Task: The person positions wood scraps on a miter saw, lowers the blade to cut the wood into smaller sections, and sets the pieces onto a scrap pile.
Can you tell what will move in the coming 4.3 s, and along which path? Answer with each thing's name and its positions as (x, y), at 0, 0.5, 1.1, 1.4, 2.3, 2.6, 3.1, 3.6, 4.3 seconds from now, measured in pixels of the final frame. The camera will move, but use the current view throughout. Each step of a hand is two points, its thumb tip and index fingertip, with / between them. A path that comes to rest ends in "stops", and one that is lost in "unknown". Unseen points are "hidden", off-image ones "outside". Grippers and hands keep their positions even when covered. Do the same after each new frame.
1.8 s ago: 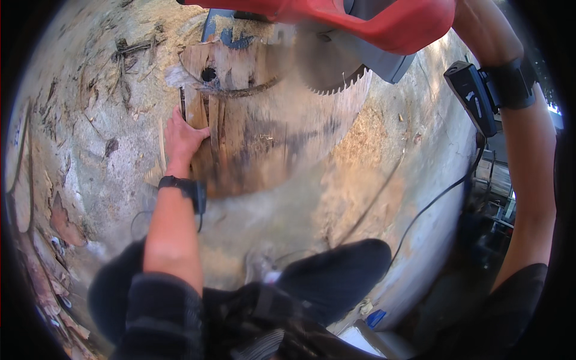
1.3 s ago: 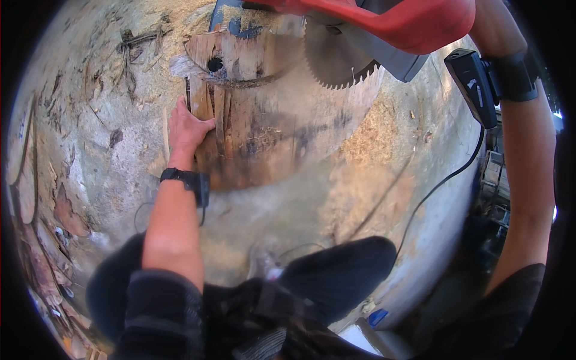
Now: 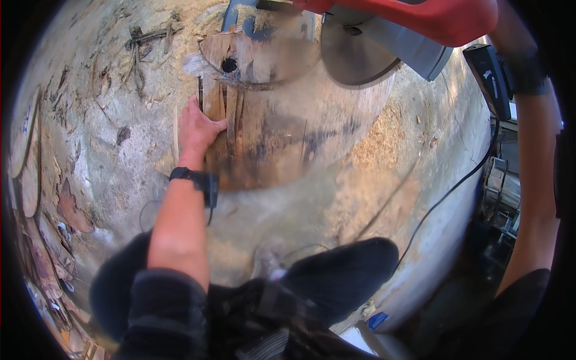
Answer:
red miter saw head: (396, 22) (394, 41) (356, 60) (352, 58) (319, 59) (313, 61) (307, 70) (351, 24) (368, 34)
curved plywood board: (288, 112) (294, 113) (287, 113) (285, 111) (269, 116) (267, 119) (265, 126) (289, 111) (286, 113)
left hand: (223, 122)/(194, 96) (227, 120)/(200, 94) (229, 119)/(199, 93) (231, 119)/(203, 93) (236, 117)/(207, 91) (237, 118)/(206, 91) (237, 117)/(206, 90) (234, 118)/(203, 90) (223, 121)/(204, 101)
right hand: outside outside outside outside/(367, 11) (358, 68)/(353, 50) (345, 89)/(351, 65) (323, 116)/(332, 83) outside/(377, 8) (376, 148)/(369, 148)

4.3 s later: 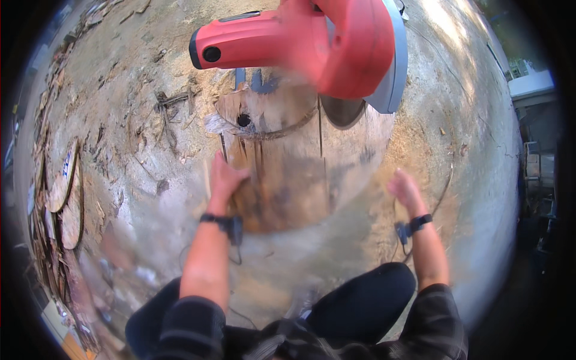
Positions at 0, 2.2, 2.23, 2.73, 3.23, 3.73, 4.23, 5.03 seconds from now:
curved plywood board: (301, 155) (293, 189) (292, 192) (298, 209) (338, 222) (360, 236) (352, 226) (294, 180)
brown plywood piece with hole: hidden hidden hidden hidden (242, 191) (203, 177) (131, 182) (131, 182)
left hand: (245, 171)/(225, 155) (210, 171)/(206, 149) (209, 173)/(205, 150) (209, 191)/(208, 172) (212, 190)/(204, 170) (169, 178)/(161, 158) (119, 191)/(116, 174) (262, 214)/(267, 212)
right hand: (396, 170)/(390, 171) (342, 227)/(334, 223) (339, 231)/(332, 227) (325, 264)/(328, 244) (354, 255)/(350, 238) (371, 256)/(369, 251) (375, 247)/(369, 236) (319, 209)/(306, 195)

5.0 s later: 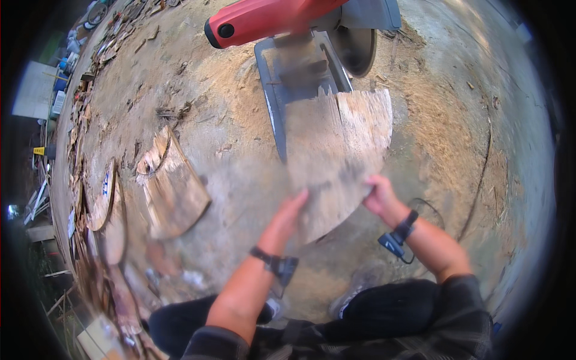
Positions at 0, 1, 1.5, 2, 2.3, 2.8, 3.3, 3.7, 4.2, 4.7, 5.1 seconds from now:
red miter saw head: (306, 16) (306, 16) (306, 16) (340, 1) outside (347, 17) (352, 16) (354, 20) (355, 27) (355, 24) (359, 16)
curved plywood board: (335, 153) (329, 129) (337, 124) (335, 119) (331, 120) (337, 115) (331, 117) (327, 116) (327, 120) (334, 121) (335, 117)
left hand: (307, 193)/(312, 193) (310, 175)/(307, 178) (319, 177)/(316, 180) (314, 172)/(312, 177) (309, 166)/(309, 173) (318, 164)/(320, 172) (314, 166)/(316, 173) (313, 165)/(315, 171) (311, 168)/(311, 171) (320, 185)/(319, 177) (324, 171)/(315, 177)
right hand: (365, 178)/(350, 168) (501, 206)/(500, 179) (454, 240)/(454, 196) outside outside outside outside outside/(318, 2) outside/(323, 5) outside/(318, 1) outside

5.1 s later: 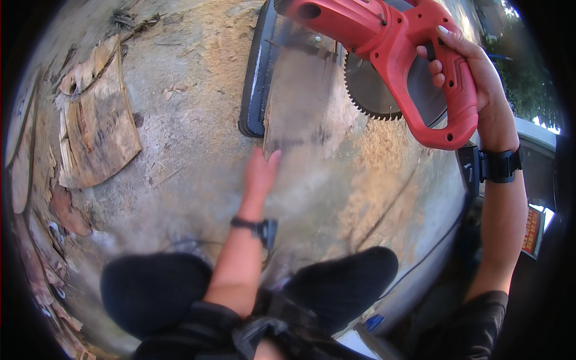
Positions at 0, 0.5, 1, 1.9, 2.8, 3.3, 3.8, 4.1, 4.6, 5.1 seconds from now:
red miter saw head: (396, 47) (388, 47) (391, 48) (378, 62) (355, 76) (351, 70) (394, 49) (413, 50) (397, 51) (391, 56)
curved plywood board: (308, 106) (306, 107) (308, 107) (306, 107) (300, 117) (297, 114) (309, 108) (324, 116) (327, 117) (329, 117)
left hand: (276, 152)/(261, 153) (277, 149)/(262, 152) (277, 148)/(264, 153) (279, 147)/(265, 151) (279, 146)/(263, 149) (278, 146)/(262, 148) (276, 157)/(263, 156) (287, 163)/(276, 164) (306, 158)/(292, 160) (306, 157)/(292, 159)
right hand: (438, 28)/(420, 32) (434, 32)/(417, 36) (436, 30)/(421, 38) (408, 63)/(404, 66) (360, 104)/(365, 97) (359, 101)/(365, 92) (441, 26)/(424, 32) (452, 12)/(424, 13) (446, 15)/outside (436, 33)/(412, 21)

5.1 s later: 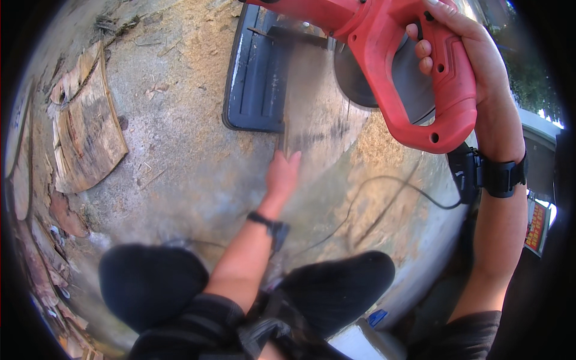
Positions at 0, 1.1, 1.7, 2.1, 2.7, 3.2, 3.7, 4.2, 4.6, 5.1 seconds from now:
red miter saw head: (387, 40) (357, 59) (346, 61) (339, 65) (331, 63) (416, 31) (419, 49) stops
curved plywood board: (322, 108) (316, 112) (313, 117) (303, 116) (294, 118) (325, 107) (325, 116) (327, 141) (332, 185) (290, 227)
left hand: (297, 152)/(284, 154) (300, 151)/(285, 153) (299, 151)/(288, 150) (301, 150)/(287, 154) (301, 151)/(289, 152) (296, 150)/(283, 147) (297, 159)/(286, 158) (292, 176)/(281, 164) (302, 132)/(291, 94) (255, 186)/(251, 168)
right hand: (431, 3)/outside (388, 48)/(382, 55) (369, 68)/(369, 69) (343, 90)/(352, 81) (325, 105)/(345, 88) (522, 91)/(489, 56) (325, 179)/(318, 177) (339, 197)/(337, 180) (364, 238)/(363, 215) (346, 253)/(344, 238)

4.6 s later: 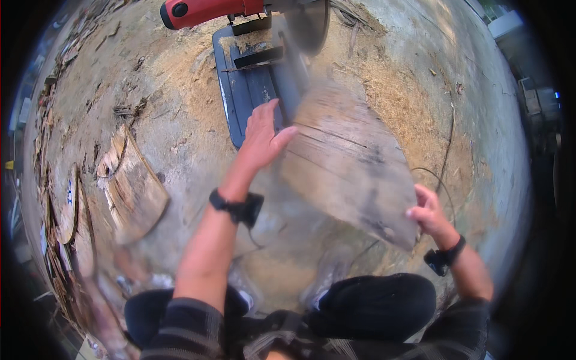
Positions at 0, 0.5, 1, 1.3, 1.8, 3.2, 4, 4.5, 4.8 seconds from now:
red miter saw head: (256, 9) (256, 9) (256, 9) (256, 9) (256, 9) (247, 2) outside (249, 11) (255, 21)
curved plywood board: (351, 166) (320, 222) (290, 172) (289, 142) (299, 127) (308, 123) (307, 120) (302, 120) (302, 119)
left hand: (291, 126)/(272, 101) (276, 193)/(272, 179) (242, 182)/(241, 180) (248, 149)/(253, 155) (260, 152)/(264, 161) (275, 153)/(273, 164) (275, 149)/(273, 161) (271, 145)/(268, 155) (271, 144)/(268, 153)
right hand: (407, 210)/(399, 186) (390, 234)/(384, 217) (456, 164)/(454, 142) (458, 189)/(458, 165) (467, 106)/(450, 40) outside outside outside outside

